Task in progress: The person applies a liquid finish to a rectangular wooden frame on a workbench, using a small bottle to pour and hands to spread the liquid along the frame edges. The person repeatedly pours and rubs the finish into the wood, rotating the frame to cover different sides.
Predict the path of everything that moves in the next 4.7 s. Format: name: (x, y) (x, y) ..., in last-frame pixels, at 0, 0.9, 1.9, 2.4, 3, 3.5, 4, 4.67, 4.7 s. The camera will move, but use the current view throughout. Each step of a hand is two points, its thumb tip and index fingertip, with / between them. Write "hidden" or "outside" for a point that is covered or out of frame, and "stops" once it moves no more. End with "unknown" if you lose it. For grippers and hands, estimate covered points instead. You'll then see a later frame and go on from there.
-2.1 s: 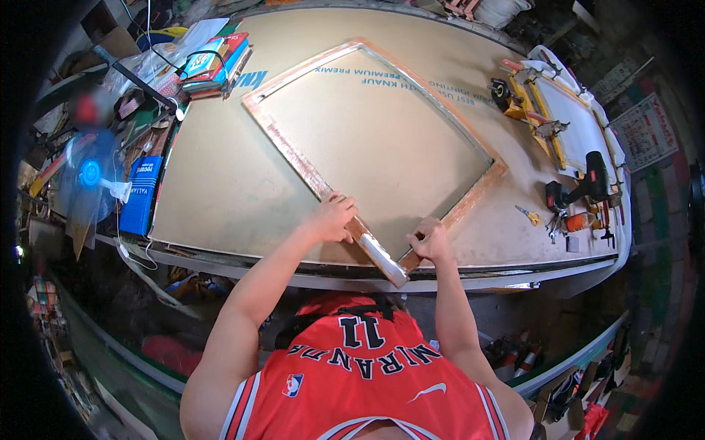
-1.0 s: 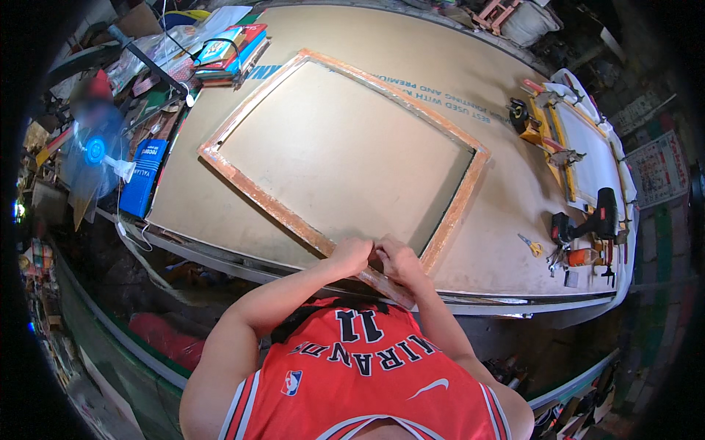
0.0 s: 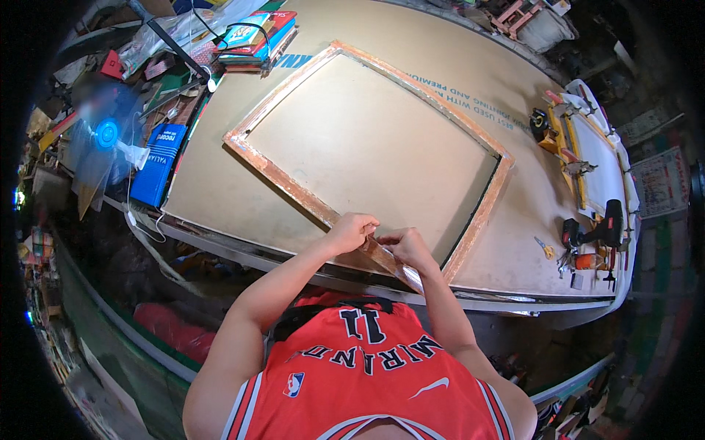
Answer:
rectangular wooden frame: (374, 154) (374, 153) (370, 148) (383, 163) (377, 160) (363, 162) (349, 166) (385, 172) (390, 172)
left hand: (373, 228)/(376, 225) (375, 238)/(388, 228) (368, 223)/(375, 225) (356, 192)/(357, 195) (366, 228)/(378, 214) (342, 252)/(357, 227) (307, 259)/(313, 253) (340, 242)/(337, 219) (342, 243)/(339, 220)
right hand: (385, 247)/(380, 240) (386, 239)/(395, 218) (372, 255)/(377, 245) (405, 270)/(409, 258) (390, 210)/(367, 209) (335, 264)/(332, 266) (249, 296)/(248, 280) (401, 262)/(407, 261) (403, 261)/(408, 260)

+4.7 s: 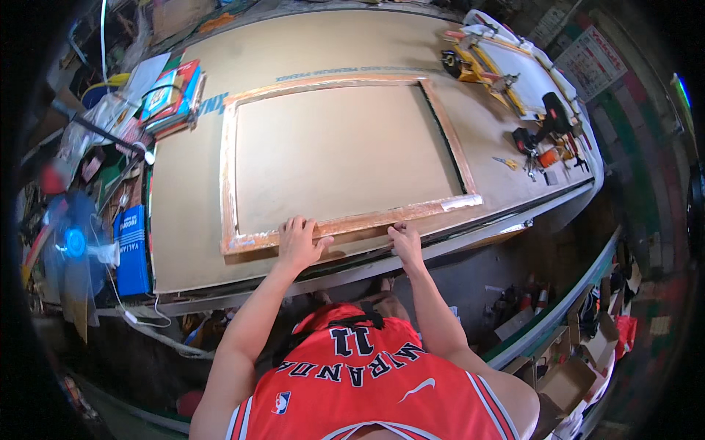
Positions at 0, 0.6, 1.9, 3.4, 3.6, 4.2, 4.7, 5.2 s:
small bottle with orange label: (551, 156) (551, 156) (551, 156) (489, 202) (458, 217) (432, 226) (476, 167) (468, 173)
small grey bottle cap: hidden hidden (562, 145) (499, 182) (470, 189) (435, 207) (493, 151) (489, 150)
left hand: (329, 238)/(317, 219) (437, 225)/(437, 214) (506, 210)/(506, 204) (501, 212)/(480, 173) (472, 219)/(459, 180) (411, 215)/(407, 202) (441, 181)/(442, 164) (448, 142)/(447, 129)
right hand: (390, 228)/(394, 226) (461, 226)/(460, 225) (524, 214)/(523, 212) (491, 225)/(493, 182) (454, 242)/(453, 195) (432, 249)/(425, 208) (464, 172)/(484, 158) (457, 181)/(471, 166)

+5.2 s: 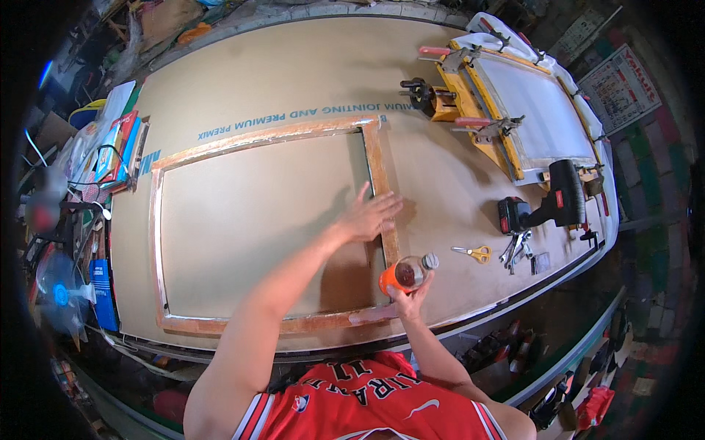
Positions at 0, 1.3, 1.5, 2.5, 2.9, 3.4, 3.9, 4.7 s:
rectangular wooden frame: (273, 222) (261, 225) (263, 222) (215, 248) (215, 248) (240, 231) (257, 210) (271, 201)
small bottle with orange label: (405, 275) (343, 295) (307, 307) (217, 308) (259, 274) (268, 271) (255, 263) (185, 275)
small grey bottle cap: (431, 262) (340, 285) (296, 302) (172, 321) (193, 283) stops
left hand: (392, 224)/(398, 201) (273, 324)/(256, 307) (285, 315)/(272, 298) (193, 310)/(185, 311) (206, 277)/(210, 277) (190, 278)/(177, 262) (184, 264)/(174, 252) (205, 328)/(203, 324)
right hand: (386, 287)/(417, 261) (327, 311)/(349, 276) (297, 320)/(311, 288) (229, 323)/(210, 293) (251, 290)/(259, 260) (257, 287)/(271, 258) (250, 278)/(253, 248) (200, 272)/(175, 263)

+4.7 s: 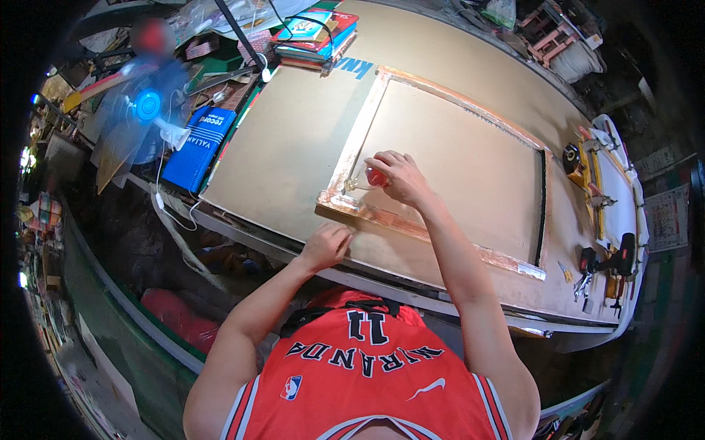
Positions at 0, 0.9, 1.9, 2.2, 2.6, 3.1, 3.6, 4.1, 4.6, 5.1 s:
small bottle with orange label: (370, 178) (357, 170) (352, 172) (350, 172) (360, 177) (415, 198) (477, 227) (516, 248) (542, 265) (553, 276)
left hand: (350, 240)/(349, 235) (335, 238)/(337, 231) (334, 243)/(337, 235) (334, 244)/(336, 235) (336, 246)/(340, 238) (378, 252)/(383, 246) (432, 268)/(437, 263) (472, 278)/(474, 275) (493, 285)/(495, 281) (497, 287)/(498, 283)
right hand: (385, 184)/(368, 162) (370, 171)/(345, 160) (369, 172)/(343, 160) (367, 171)/(341, 161) (376, 175)/(352, 163) (431, 200)/(411, 185) (488, 232)/(476, 214) (524, 255)/(519, 237) (546, 273)/(546, 254) (554, 287)/(561, 266)

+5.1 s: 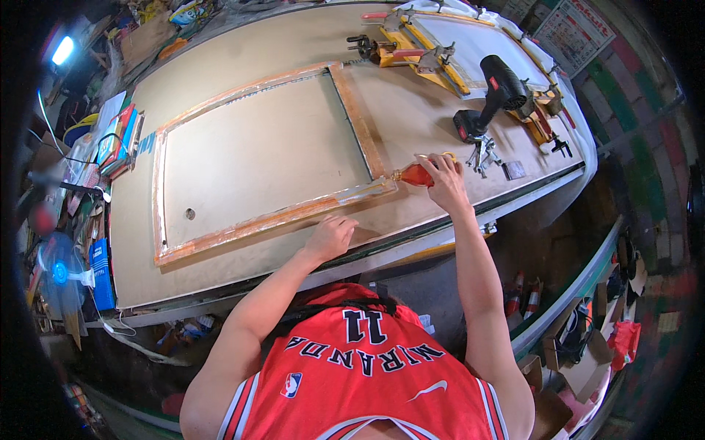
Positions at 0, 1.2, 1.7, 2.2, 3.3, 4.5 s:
small bottle with orange label: (421, 174) (382, 200) (362, 214) (322, 201) (291, 166) (291, 166)
left hand: (353, 230)/(354, 226) (397, 231)/(388, 202) (376, 240)/(359, 206) (337, 228)/(321, 196) (267, 209)/(252, 189) (319, 257)/(318, 250)
right hand: (434, 184)/(421, 157) (376, 224)/(395, 188) (359, 216)/(362, 176) (363, 217)/(367, 183) (346, 225)/(363, 186) (360, 251)/(341, 224)

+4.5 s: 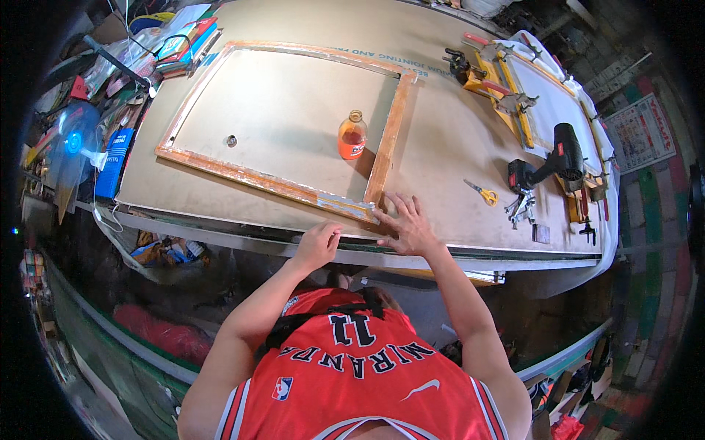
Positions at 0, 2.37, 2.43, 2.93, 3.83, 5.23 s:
left hand: (337, 235)/(339, 228) (325, 231)/(326, 225) (324, 231)/(325, 225) (316, 225)/(317, 219) (299, 218)/(300, 213) (290, 218)/(290, 212)
right hand: (378, 246)/(372, 213) (355, 246)/(345, 213) (355, 242)/(347, 209) (345, 236)/(337, 203) (327, 234)/(316, 201) (319, 222)/(309, 189)

